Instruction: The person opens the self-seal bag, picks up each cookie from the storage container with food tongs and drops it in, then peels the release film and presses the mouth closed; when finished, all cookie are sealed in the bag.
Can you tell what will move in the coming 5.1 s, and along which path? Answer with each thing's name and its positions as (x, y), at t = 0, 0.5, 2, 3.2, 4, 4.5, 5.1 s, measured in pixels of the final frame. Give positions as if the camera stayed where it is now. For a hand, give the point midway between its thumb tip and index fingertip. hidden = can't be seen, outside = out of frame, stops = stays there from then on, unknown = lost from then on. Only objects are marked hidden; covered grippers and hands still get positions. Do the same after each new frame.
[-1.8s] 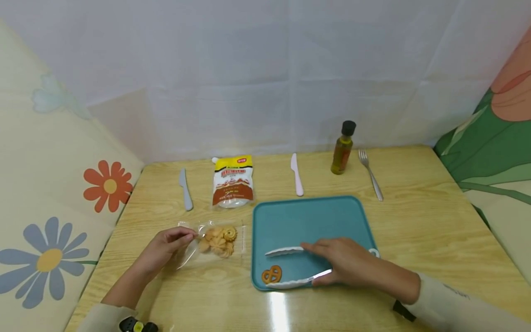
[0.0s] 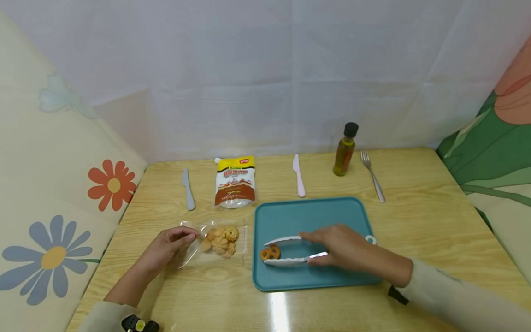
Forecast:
white-tipped food tongs: (318, 246) (301, 234) (254, 230) (296, 233) (350, 235) (392, 245) (413, 252)
pretzel-shaped cookie: (270, 254) (255, 240) (212, 238) stops
right hand: (286, 247) (270, 234) (224, 231) (267, 230) (321, 226) (353, 221) (383, 224)

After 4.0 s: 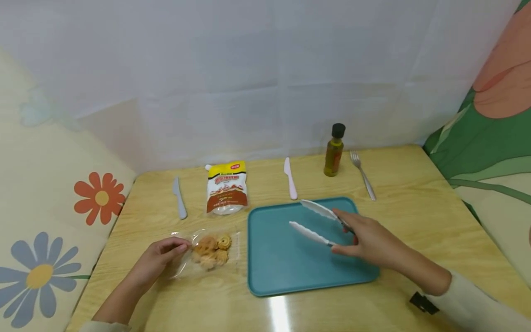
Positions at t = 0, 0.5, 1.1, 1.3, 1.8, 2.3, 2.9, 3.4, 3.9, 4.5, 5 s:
white-tipped food tongs: (343, 234) (383, 241) (404, 247) (411, 248) (421, 247) (423, 246) (427, 245) stops
right hand: (314, 227) (345, 220) (374, 222) (383, 221) (395, 221) (399, 219) (404, 219) (403, 218) (375, 210) (290, 216) (239, 222)

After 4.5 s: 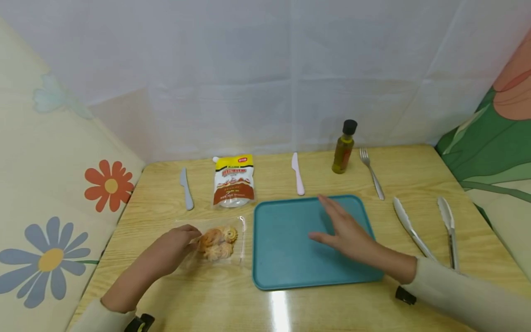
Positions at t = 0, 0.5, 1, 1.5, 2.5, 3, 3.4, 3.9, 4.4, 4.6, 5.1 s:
left hand: (186, 242) (214, 216) (226, 215) (224, 219) (223, 217) stops
right hand: (296, 213) (245, 217) (225, 217) (225, 218) (222, 217) stops

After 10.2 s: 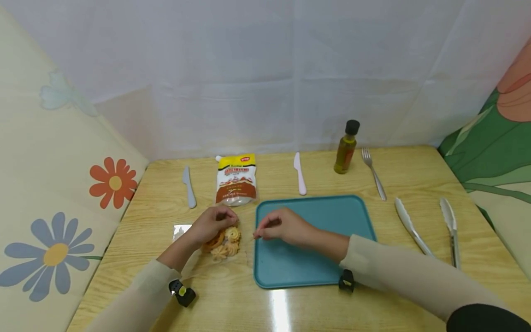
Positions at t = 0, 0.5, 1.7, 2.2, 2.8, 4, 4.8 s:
thin clear release film strip: (251, 250) (263, 255) (369, 270) (413, 261) (405, 234) (391, 223) (389, 227)
right hand: (240, 233) (263, 250) (361, 247) (395, 235) (386, 215) (374, 212) (378, 200)

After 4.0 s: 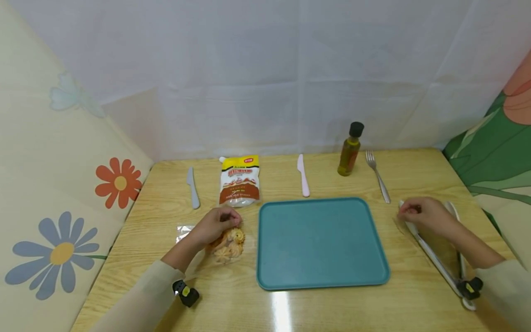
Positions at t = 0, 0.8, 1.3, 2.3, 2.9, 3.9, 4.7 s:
clear self-seal bag of cookies: (224, 245) (224, 245) (224, 245) (224, 245) (223, 244) (225, 233) (229, 233)
left hand: (224, 220) (224, 219) (224, 219) (224, 218) (218, 214) (177, 200) (166, 206)
right hand: (378, 214) (382, 202) (330, 217) (221, 261) (217, 263) (216, 230) (226, 197)

